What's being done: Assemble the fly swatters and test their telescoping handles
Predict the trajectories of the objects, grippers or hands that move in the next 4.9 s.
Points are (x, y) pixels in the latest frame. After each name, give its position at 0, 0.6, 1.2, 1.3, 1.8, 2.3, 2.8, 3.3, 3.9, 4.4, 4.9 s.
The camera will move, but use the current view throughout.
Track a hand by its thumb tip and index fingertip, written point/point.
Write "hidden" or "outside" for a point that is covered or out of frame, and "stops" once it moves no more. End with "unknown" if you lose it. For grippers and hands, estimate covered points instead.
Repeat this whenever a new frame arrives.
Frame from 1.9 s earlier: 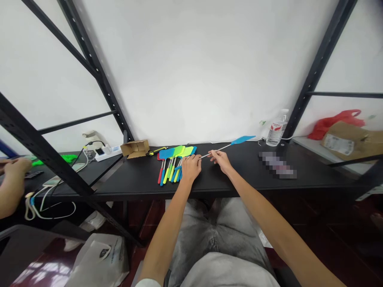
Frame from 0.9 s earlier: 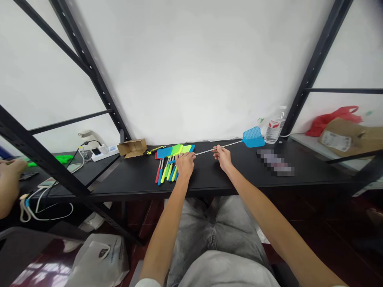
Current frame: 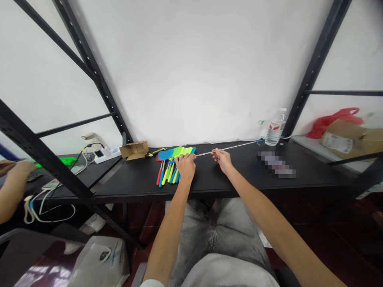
blue fly swatter: (230, 148) (231, 147) (229, 149) (229, 148) (220, 151) (211, 154) (193, 154) (195, 155) (199, 156) (195, 159) (204, 157)
left hand: (193, 156)/(196, 156) (199, 158)/(200, 156) (190, 156)/(193, 155) (189, 157)/(193, 155) (193, 158)/(196, 156) (191, 157)/(194, 155) (186, 157)/(190, 155) (190, 157)/(194, 155) (193, 158)/(197, 156) (199, 158)/(201, 155) (200, 160)/(200, 156)
right hand: (214, 148)/(213, 151) (212, 150)/(210, 152) (215, 148)/(212, 152) (218, 147)/(215, 150) (226, 144)/(223, 149) (207, 154)/(204, 154) (221, 145)/(219, 148) (228, 144)/(223, 147) (239, 142)/(234, 147) (218, 146)/(216, 148) (227, 143)/(223, 149)

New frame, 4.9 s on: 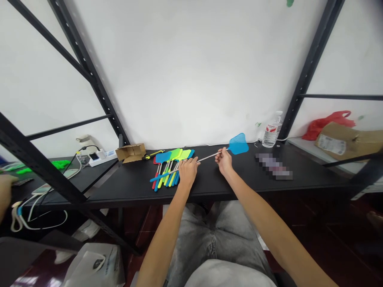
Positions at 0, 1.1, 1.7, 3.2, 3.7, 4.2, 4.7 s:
blue fly swatter: (202, 159) (208, 156) (218, 154) (215, 152) (213, 153) (211, 155) (211, 150)
right hand: (226, 145)/(221, 152) (220, 147)/(213, 153) (229, 145)/(223, 149) (214, 150)/(207, 151) (217, 149)/(212, 149) (211, 152)/(208, 155) (206, 156)/(202, 157)

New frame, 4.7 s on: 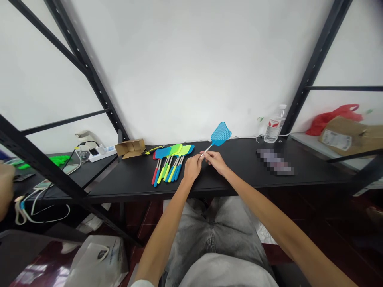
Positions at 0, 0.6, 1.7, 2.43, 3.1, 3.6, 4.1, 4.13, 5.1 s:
blue fly swatter: (211, 146) (222, 142) (234, 150) (235, 153) stops
blue fly swatter: hidden (181, 161) (177, 161) (186, 155) (205, 153) (205, 154) (207, 153) (206, 153) (212, 150)
left hand: (203, 156)/(204, 157) (206, 161)/(206, 159) (180, 163)/(182, 161) (185, 159)/(188, 154) (202, 157)/(203, 153) (201, 157)/(202, 156) (200, 156)/(201, 157) stops
right hand: (205, 152)/(202, 153) (216, 147)/(213, 149) (226, 151)/(226, 149) (213, 157)/(211, 158) (207, 149)/(205, 152) (206, 151)/(206, 153) (208, 149)/(207, 151) (208, 149)/(208, 151) (221, 142)/(219, 145)

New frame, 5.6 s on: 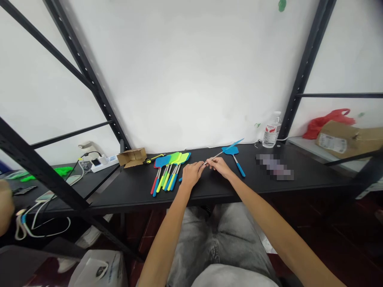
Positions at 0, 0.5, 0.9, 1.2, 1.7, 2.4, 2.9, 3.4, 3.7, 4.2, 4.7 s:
blue fly swatter: (214, 157) (215, 156) (215, 157) (216, 156) (215, 156) (219, 154) (222, 155) (225, 154) (224, 154) (225, 154) (231, 152)
left hand: (205, 166)/(204, 164) (204, 165)/(204, 163) (204, 165)/(203, 162) (203, 164)/(203, 163) (202, 166)/(202, 164) (202, 164)/(202, 164) (200, 164)/(200, 164) (194, 162)/(195, 162) (186, 161)/(189, 160) (187, 162)/(190, 160) (197, 163)/(198, 161)
right hand: (207, 160)/(206, 164) (210, 155)/(209, 161) (215, 152)/(213, 157) (217, 151)/(214, 156) (210, 157)/(207, 161) (210, 156)/(209, 161) (220, 151)/(217, 156) (225, 148)/(221, 154) (226, 148)/(222, 153) (228, 147)/(224, 152) (212, 155)/(211, 158)

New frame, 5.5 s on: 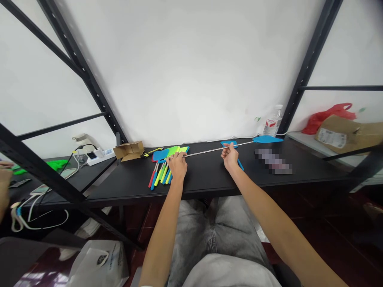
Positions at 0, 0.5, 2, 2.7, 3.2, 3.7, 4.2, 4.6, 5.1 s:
blue fly swatter: (225, 148) (222, 150) (215, 151) (213, 152) (211, 153) (208, 152) (215, 152) (214, 151) (210, 145)
left hand: (183, 158)/(187, 155) (188, 157)/(189, 157) (201, 158)/(201, 157) (201, 159)/(202, 157) (201, 159)/(202, 157) (206, 154)/(208, 153) (207, 160)/(206, 156) (204, 163)/(204, 162) (205, 160)/(206, 159)
right hand: (233, 140)/(224, 145) (237, 140)/(229, 149) (205, 152)/(199, 155) (234, 141)/(228, 148) (224, 142)/(218, 145) (211, 148)/(207, 150) (221, 142)/(221, 152) (218, 144)/(215, 148) (205, 154)/(204, 156)

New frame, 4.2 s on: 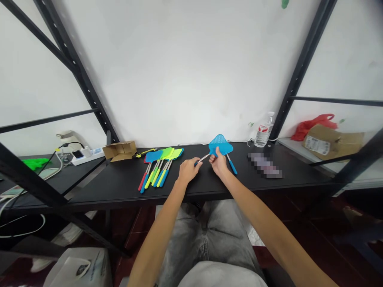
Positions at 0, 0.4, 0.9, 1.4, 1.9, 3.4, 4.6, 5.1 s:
blue fly swatter: (209, 155) (208, 154) (205, 148) (207, 148) (217, 154) (224, 157) stops
lime-green fly swatter: hidden hidden (163, 165) (163, 165) (163, 165) (165, 164) (201, 160) (204, 157)
left hand: (201, 162)/(201, 159) (198, 165)/(199, 165) (200, 163)/(200, 161) (203, 168)/(200, 172) (203, 169)/(202, 169) (166, 166)/(169, 162) (200, 163)/(200, 158) (197, 162)/(199, 160)
right hand: (216, 145)/(215, 155) (213, 147)/(210, 151) (200, 156)/(198, 159) (201, 160)/(203, 162) (214, 159)/(216, 160) (206, 167)/(205, 165) (203, 157)/(201, 158) (207, 154)/(204, 154)

